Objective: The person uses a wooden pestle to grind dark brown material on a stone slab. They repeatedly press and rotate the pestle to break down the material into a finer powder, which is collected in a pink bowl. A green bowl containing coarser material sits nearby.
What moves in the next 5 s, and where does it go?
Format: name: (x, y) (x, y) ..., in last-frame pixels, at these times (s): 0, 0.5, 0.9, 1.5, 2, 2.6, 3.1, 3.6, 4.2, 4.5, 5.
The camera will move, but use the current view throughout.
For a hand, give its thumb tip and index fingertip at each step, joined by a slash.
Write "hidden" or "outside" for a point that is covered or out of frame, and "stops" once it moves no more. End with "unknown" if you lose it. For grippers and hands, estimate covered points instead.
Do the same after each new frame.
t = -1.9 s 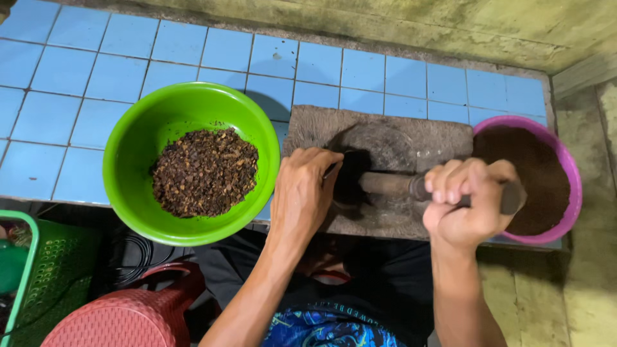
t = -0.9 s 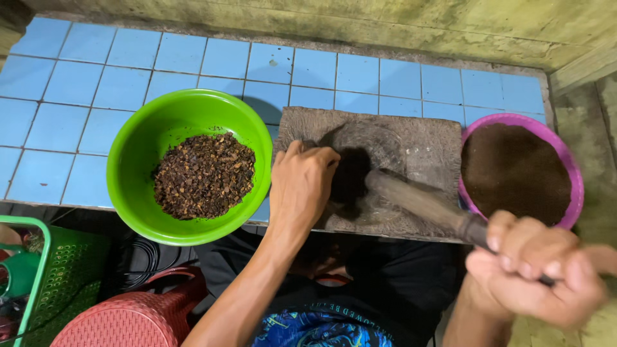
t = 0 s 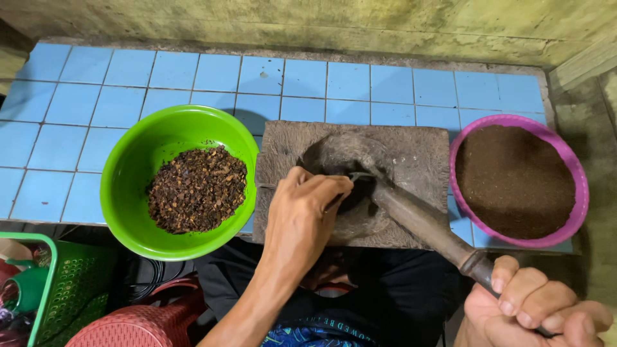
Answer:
wooden pestle: (463, 254) (460, 253) (461, 253) (455, 254) (398, 192) (411, 206) (457, 250) (464, 254) (459, 258) stops
small metal spoon: (351, 176) (341, 182) (325, 176) (315, 201) (299, 179) (296, 184) (316, 183) (335, 182) (326, 193) stops
left hand: (337, 190)/(351, 188) (333, 187)/(346, 182) (327, 181)/(327, 175) (313, 204)/(320, 201) (304, 180)/(308, 175) (304, 180)/(308, 172) (320, 181)/(333, 178) (325, 178)/(345, 170) (319, 192)/(334, 190) (322, 186)/(336, 184) (316, 189)/(332, 183)
right hand: (584, 313)/(553, 327) (581, 317)/(549, 329) (581, 317)/(551, 331) (575, 320)/(540, 328) (457, 179)/(454, 222) (457, 212)/(478, 229) (580, 298)/(547, 316) (580, 311)/(555, 322) (587, 320)/(544, 330) (576, 321)/(541, 332) (588, 323)/(538, 325)

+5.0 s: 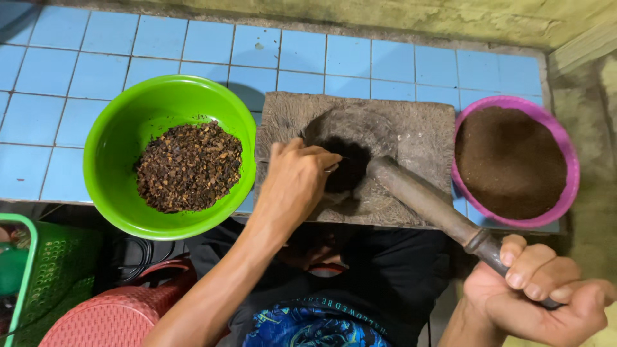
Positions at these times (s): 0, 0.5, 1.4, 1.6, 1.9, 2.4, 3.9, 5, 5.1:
wooden pestle: (466, 232) (434, 189) (417, 158) (374, 162) (399, 168) (408, 159) (458, 231) stops
small metal spoon: (332, 168) (314, 154) (308, 150) (310, 151) (310, 150) (309, 150) (332, 166) (334, 163) (328, 153)
left hand: (324, 166)/(340, 160) (313, 154)/(324, 139) (316, 146)/(322, 133) (316, 143)/(324, 136) (313, 147)/(321, 134) (313, 148)/(321, 131) (335, 165)/(339, 159) (329, 158)/(344, 159) (320, 151)/(337, 145)
right hand: (600, 295)/(549, 299) (523, 189)/(498, 220) (511, 136)/(492, 176) (401, 132)/(407, 167) (440, 149)/(443, 180) (477, 154)/(469, 180) (572, 288)/(543, 298) (574, 284)/(545, 301) (573, 283)/(542, 299)

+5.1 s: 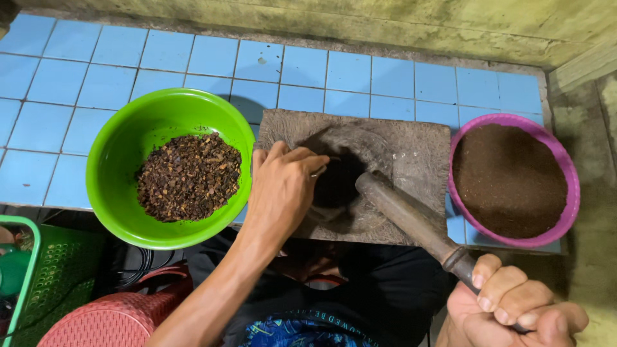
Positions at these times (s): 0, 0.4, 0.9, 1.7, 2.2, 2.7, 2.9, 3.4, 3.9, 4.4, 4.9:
wooden pestle: (448, 254) (446, 252) (443, 252) (424, 231) (375, 172) (391, 192) (395, 186) (426, 218) (462, 263) (459, 266) (464, 269)
small metal spoon: (320, 171) (322, 198) (312, 189) (303, 179) (306, 171) (307, 173) (306, 170) (314, 180) (333, 180) (314, 189) (341, 181)
left hand: (313, 168)/(329, 162) (318, 197)/(330, 192) (307, 191)/(323, 184) (308, 176)/(315, 166) (300, 178)/(317, 154) (312, 171)/(319, 162) (312, 172)/(318, 162) (315, 178)/(324, 169) (338, 183)/(342, 189) (315, 192)/(331, 186) (325, 185)/(342, 180)
right hand: (558, 311)/(527, 326) (560, 313)/(530, 325) (557, 315)/(528, 329) (512, 262)/(494, 282) (396, 149)/(407, 171) (433, 175)/(431, 202) (436, 169)/(437, 205) (475, 234)/(487, 252) (575, 337)/(540, 344) (576, 335)/(545, 346) (486, 294)/(503, 318)

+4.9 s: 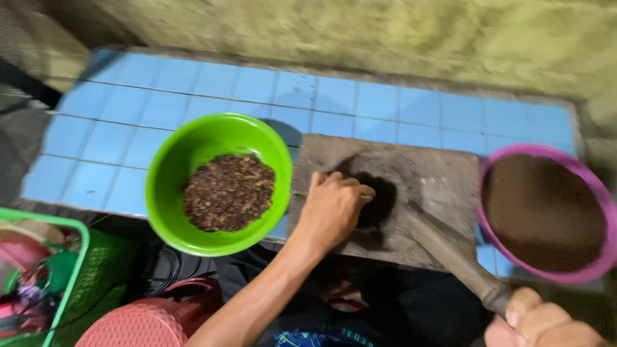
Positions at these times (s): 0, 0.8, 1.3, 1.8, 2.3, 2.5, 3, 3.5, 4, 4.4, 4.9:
wooden pestle: (486, 286) (438, 237) (400, 205) (393, 193) (430, 218) (422, 217) (460, 261) (465, 269) (460, 245) (396, 199) (437, 207)
small metal spoon: (365, 197) (338, 182) (334, 182) (336, 179) (343, 185) (343, 188) (348, 208) (348, 197) (337, 189) (335, 184) (335, 185)
left hand: (351, 199)/(367, 196) (335, 184)/(348, 173) (334, 185)/(348, 173) (336, 180)/(349, 168) (336, 186)/(351, 174) (339, 188)/(350, 180) (341, 212)/(356, 203) (348, 198)/(362, 188) (337, 191)/(346, 180) (337, 182)/(344, 173) (336, 185)/(343, 173)
right hand: (508, 312)/(526, 336) (502, 253)/(495, 269) (436, 197)/(437, 223) (420, 182)/(428, 206) (480, 226)/(473, 247) (465, 218)/(462, 239) (542, 308)/(527, 319) (549, 319)/(531, 328) (565, 265)/(535, 287) (444, 184)/(439, 209) (512, 198)/(497, 227)

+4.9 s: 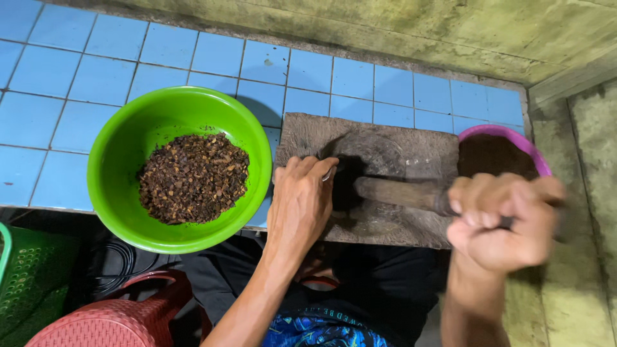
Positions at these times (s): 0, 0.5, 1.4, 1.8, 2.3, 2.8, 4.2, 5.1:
wooden pestle: (440, 198) (422, 200) (480, 260) (468, 259) (464, 255) (460, 254) (450, 220) (473, 260)
small metal spoon: (329, 174) (330, 174) (356, 168) (352, 195) (344, 189) (348, 178) (331, 179) (351, 178)
left hand: (330, 175)/(337, 162) (333, 173)/(339, 163) (358, 171)/(365, 162) (347, 196)/(362, 189) (337, 190)/(347, 181) (338, 178)/(353, 168) (325, 185)/(338, 167) (343, 175)/(362, 168)
right hand: (518, 189)/(500, 217) (471, 198)/(468, 219) (570, 312)/(553, 326) (562, 313)/(527, 324) (548, 302)/(536, 317) (545, 300)/(534, 315) (517, 245)/(532, 254) (597, 332)/(554, 328)

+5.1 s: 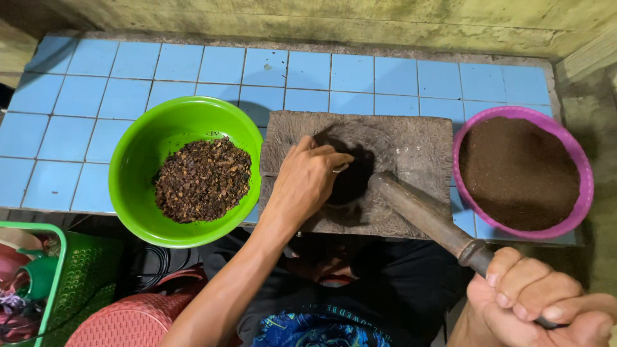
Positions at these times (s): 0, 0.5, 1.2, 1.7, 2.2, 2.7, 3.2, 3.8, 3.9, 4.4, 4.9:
wooden pestle: (464, 246) (453, 242) (452, 241) (453, 241) (450, 241) (440, 229) (348, 167) (376, 184) (355, 184) (400, 190) (410, 206)
small metal spoon: (339, 169) (336, 182) (337, 180) (329, 182) (346, 174) (322, 178) (305, 164) (310, 167) (310, 167) (310, 169) (335, 168)
left hand: (331, 166)/(351, 158) (332, 180)/(345, 175) (330, 175)/(346, 170) (320, 183)/(340, 176) (337, 171)/(354, 164) (310, 178)/(333, 165) (304, 162)/(314, 149) (307, 168)/(316, 159) (308, 169)/(316, 158) (300, 178)/(315, 154) (325, 169)/(338, 160)
right hand: (599, 320)/(551, 316) (575, 312)/(537, 310) (571, 305)/(538, 306) (571, 313)/(534, 309) (560, 307)/(530, 309) (554, 280)/(522, 283) (389, 156)/(393, 168) (422, 174)/(418, 203) (391, 171)/(392, 194) (464, 180)/(456, 203) (468, 221)/(462, 243)

